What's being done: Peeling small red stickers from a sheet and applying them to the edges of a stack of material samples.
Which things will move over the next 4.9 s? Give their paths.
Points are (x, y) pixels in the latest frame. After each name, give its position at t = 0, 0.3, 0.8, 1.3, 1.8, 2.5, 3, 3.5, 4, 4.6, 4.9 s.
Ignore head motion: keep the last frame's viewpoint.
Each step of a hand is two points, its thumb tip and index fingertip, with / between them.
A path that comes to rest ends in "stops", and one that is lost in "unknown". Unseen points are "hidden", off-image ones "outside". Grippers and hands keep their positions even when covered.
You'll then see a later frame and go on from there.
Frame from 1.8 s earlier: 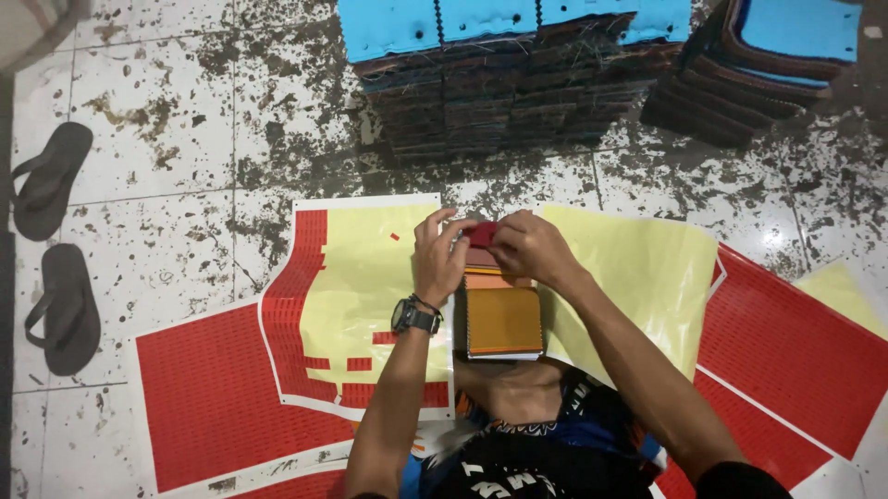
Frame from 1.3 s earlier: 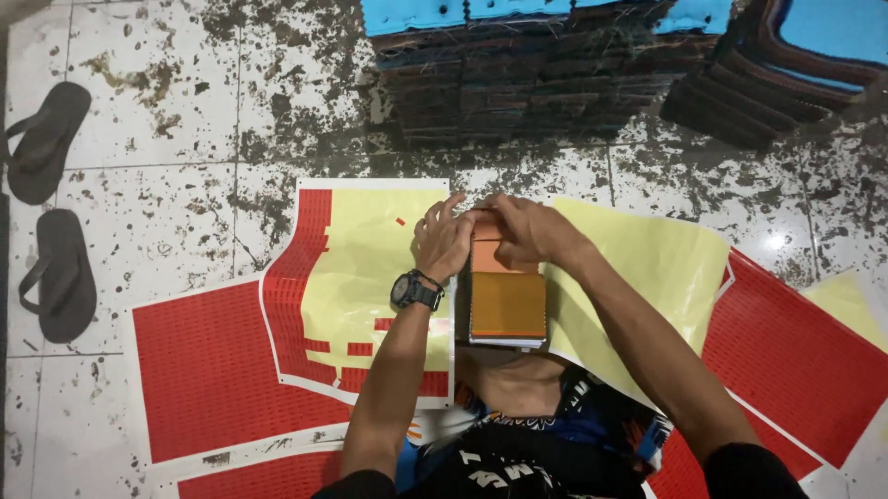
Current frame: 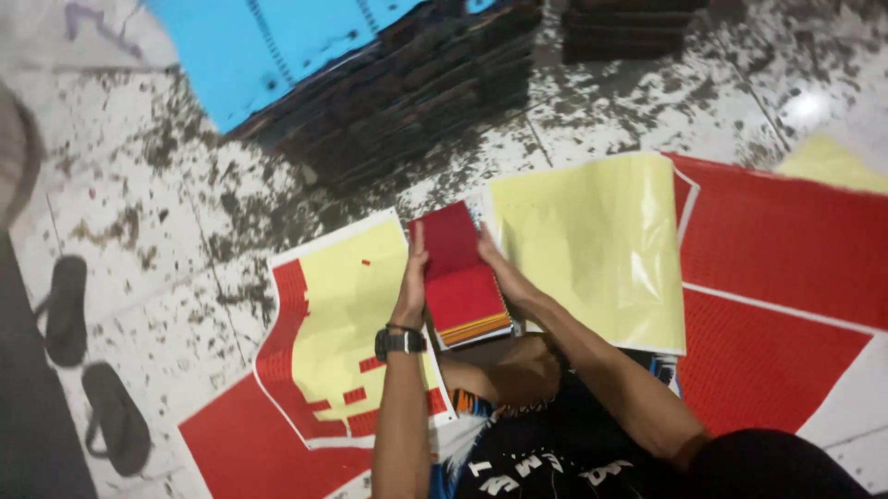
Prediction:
mostly peeled yellow sticker sheet: (590, 252) (590, 252) (597, 246) (605, 300) (603, 297) (599, 292) (595, 297) (615, 290) (606, 295) stops
small red sticker: hidden hidden hidden hidden hidden (643, 233) hidden hidden hidden hidden (613, 188)
small red sticker: hidden hidden hidden hidden hidden hidden hidden (650, 227) (643, 216) (633, 202) (627, 194)
left hand: (427, 254)/(419, 220) (410, 245)/(423, 231) (646, 246)/(662, 227) (642, 267)/(636, 226) (643, 265)/(641, 223) (649, 233)/(641, 227) (645, 262)/(628, 211) (648, 255)/(646, 196) (654, 263)/(615, 200) (653, 268)/(623, 219) (653, 240)/(609, 185)
right hand: (480, 239)/(484, 222) (474, 243)/(482, 223) (629, 279)/(649, 246) (654, 244)/(659, 235) (632, 240)/(641, 234) (643, 253)/(644, 227) (634, 236)/(641, 229) (647, 241)/(654, 224) (643, 227)/(648, 222) (628, 241)/(641, 235) (639, 256)/(644, 234)

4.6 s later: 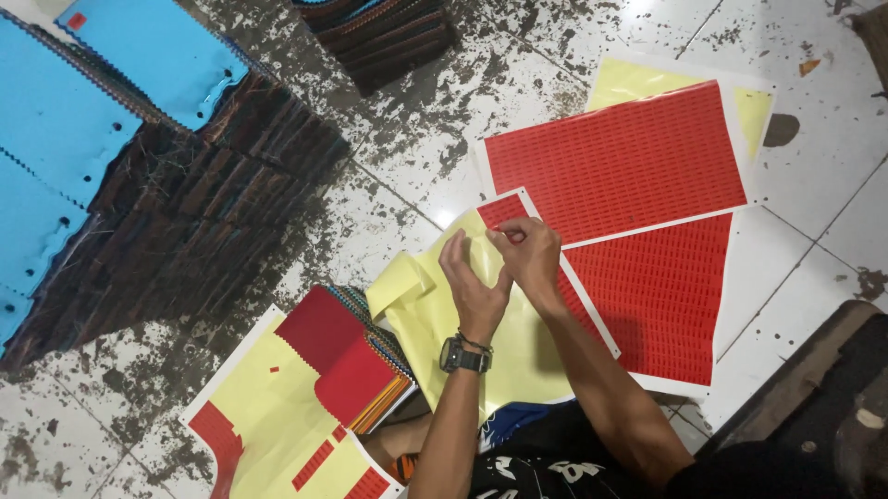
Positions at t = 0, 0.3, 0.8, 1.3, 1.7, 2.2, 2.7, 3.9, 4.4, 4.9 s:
small red sticker: hidden (437, 211) hidden hidden hidden (428, 208) (401, 212) (408, 200) (406, 205) (403, 210)
small red sticker: (463, 213) (452, 211) hidden hidden hidden (442, 211) (411, 213) (417, 202) (415, 206) (412, 209)
small red sticker: hidden (495, 233) hidden hidden hidden hidden (431, 222) (450, 215) (444, 215) (438, 215)
left hand: (512, 262)/(463, 233) (494, 241)/(434, 209) (502, 253)/(445, 216) (499, 257)/(446, 220) (504, 261)/(453, 220) (494, 243)/(439, 208) (464, 239)/(408, 212) (467, 227)/(416, 201) (493, 259)/(444, 210) (495, 262)/(444, 209)
right hand: (489, 240)/(497, 229) (501, 253)/(495, 230) (489, 229)/(494, 217) (487, 230)/(497, 217) (495, 232)/(500, 220) (496, 249)/(493, 222) (486, 239)/(479, 209) (488, 233)/(479, 209) (474, 236)/(490, 218) (485, 218)/(486, 213)

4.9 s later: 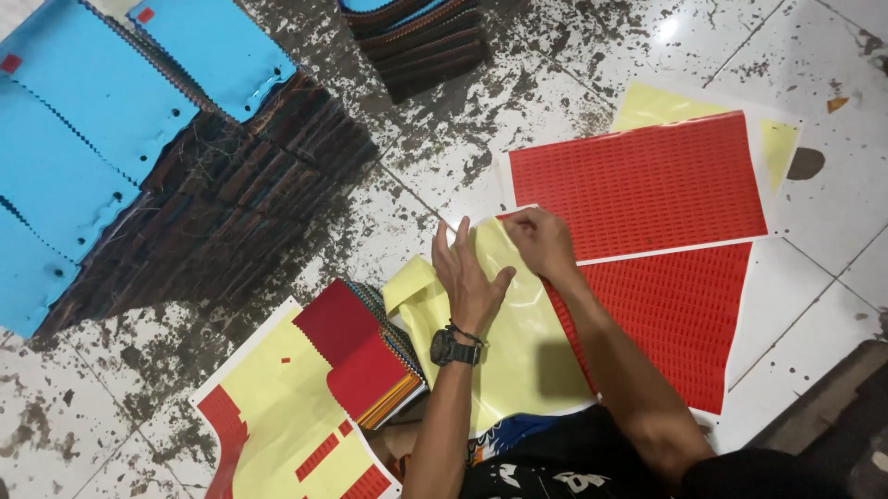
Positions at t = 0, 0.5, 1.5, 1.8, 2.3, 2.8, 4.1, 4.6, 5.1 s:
small red sticker: (428, 213) (424, 218) (441, 213) (436, 214) (427, 217) (419, 220) (387, 231) (336, 270) (273, 343)
small red sticker: (437, 213) (434, 216) (456, 209) (451, 210) (444, 212) (437, 213) (396, 233) (353, 259) hidden
small red sticker: (462, 220) (456, 220) (476, 220) (472, 218) (464, 216) (457, 214) (415, 228) (376, 257) hidden
small red sticker: hidden hidden (488, 240) (484, 237) (478, 232) (472, 227) (429, 243) (393, 270) hidden
small red sticker: hidden hidden (452, 286) (451, 284) (448, 280) (446, 277) hidden (380, 325) hidden
small red sticker: hidden hidden hidden hidden hidden hidden (446, 306) (400, 337) hidden
left hand: (512, 271)/(467, 215) (434, 228)/(424, 213) (448, 230)/(446, 208) (508, 245)/(468, 203) (509, 256)/(473, 209) (406, 237)/(421, 216) (379, 259)/(388, 230) (317, 309)/(339, 270) (251, 374)/(299, 338)
right hand: (505, 228)/(506, 223) (498, 252)/(499, 249) (506, 218)/(507, 213) (507, 214)/(508, 208) (525, 203)/(523, 206) (483, 270)/(485, 269) (453, 303)/(453, 301) (400, 358)/(406, 355) (326, 336)/(321, 323)

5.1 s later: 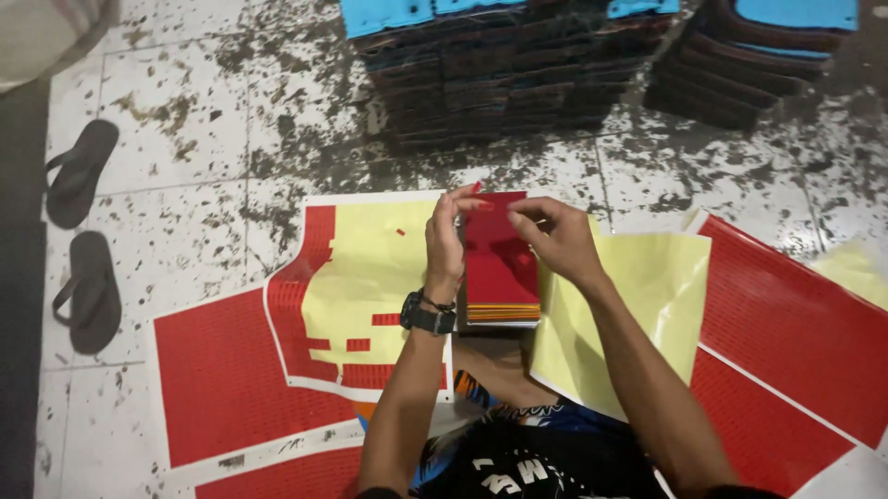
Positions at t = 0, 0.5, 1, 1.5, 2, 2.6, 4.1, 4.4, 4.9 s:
small red sticker: (475, 189) (493, 215) (472, 204) (473, 206) hidden hidden hidden hidden hidden
left hand: (444, 196)/(489, 203) (451, 207)/(455, 198) (470, 226)/(469, 219) (469, 227)/(467, 210) (460, 222)/(455, 192) (457, 222)/(455, 180) (465, 222)/(466, 203) (448, 216)/(448, 197) (448, 213)/(450, 190)
right hand: (511, 217)/(512, 206) (493, 218)/(489, 212) (477, 201)/(478, 205) (480, 209)/(486, 208) (490, 199)/(491, 203) (481, 199)/(477, 197) (493, 195)/(495, 202) (491, 209)/(491, 200) (494, 240)/(496, 230)

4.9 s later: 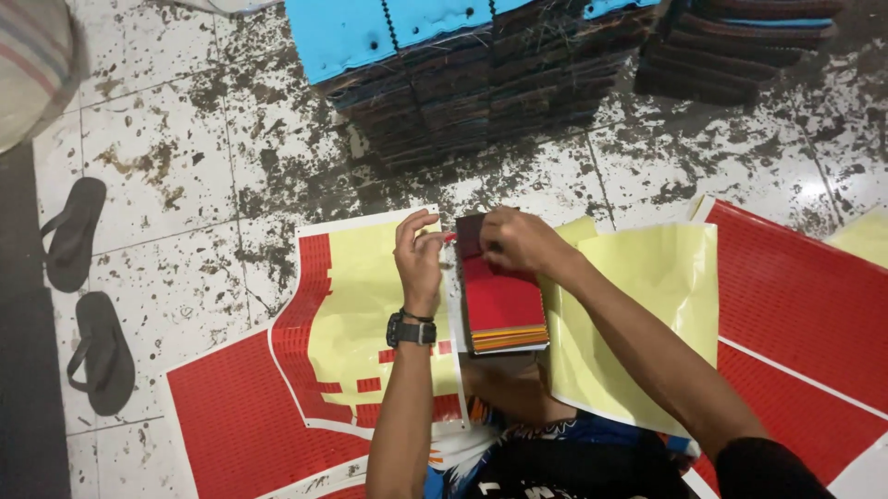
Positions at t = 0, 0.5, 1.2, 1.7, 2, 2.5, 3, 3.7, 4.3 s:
small red sticker: (448, 237) (463, 235) (465, 228) (466, 230) hidden hidden hidden hidden hidden
small red sticker: hidden hidden hidden hidden hidden (451, 242) (472, 235) (468, 231) (464, 228)
left hand: (437, 241)/(436, 217) (451, 243)/(452, 214) (462, 250)/(459, 244) (464, 252)/(462, 239) (462, 252)/(462, 238) (428, 232)/(427, 218) (443, 231)/(446, 217) (460, 246)/(462, 232) (444, 247)/(445, 232)
right hand: (489, 259)/(489, 249) (475, 242)/(473, 240) (476, 233)/(473, 234) (476, 229)/(481, 230) (483, 228)/(481, 214) (489, 270)/(488, 256) (478, 235)/(479, 235) (473, 231)/(479, 230) (486, 223)/(488, 212)

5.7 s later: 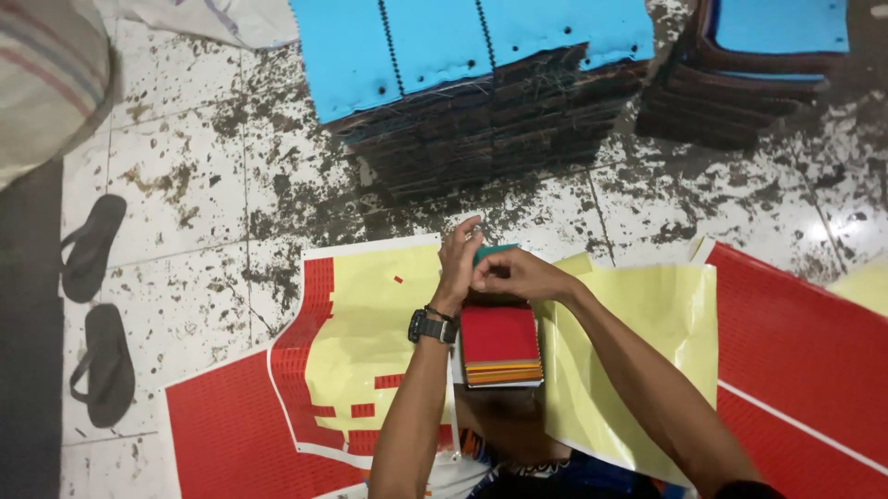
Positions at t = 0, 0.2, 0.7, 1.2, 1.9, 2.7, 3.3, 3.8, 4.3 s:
small red sticker: hidden hidden hidden hidden hidden (449, 307) (456, 294) (461, 284) (467, 257)
left hand: (481, 231)/(481, 214) (482, 233)/(479, 218) (463, 270)/(459, 264) (463, 274)/(459, 271) (458, 272)/(456, 254) (420, 233)/(447, 211) (431, 221)/(454, 209) (445, 226)/(455, 217) (460, 275)/(458, 270)
right hand: (469, 290)/(471, 286) (470, 286)/(471, 287) (476, 270)/(476, 270) (474, 261)/(478, 261) (489, 254)/(488, 254) (480, 274)/(471, 259) (471, 283)/(467, 277) (468, 290)/(466, 287) (474, 261)/(480, 265)

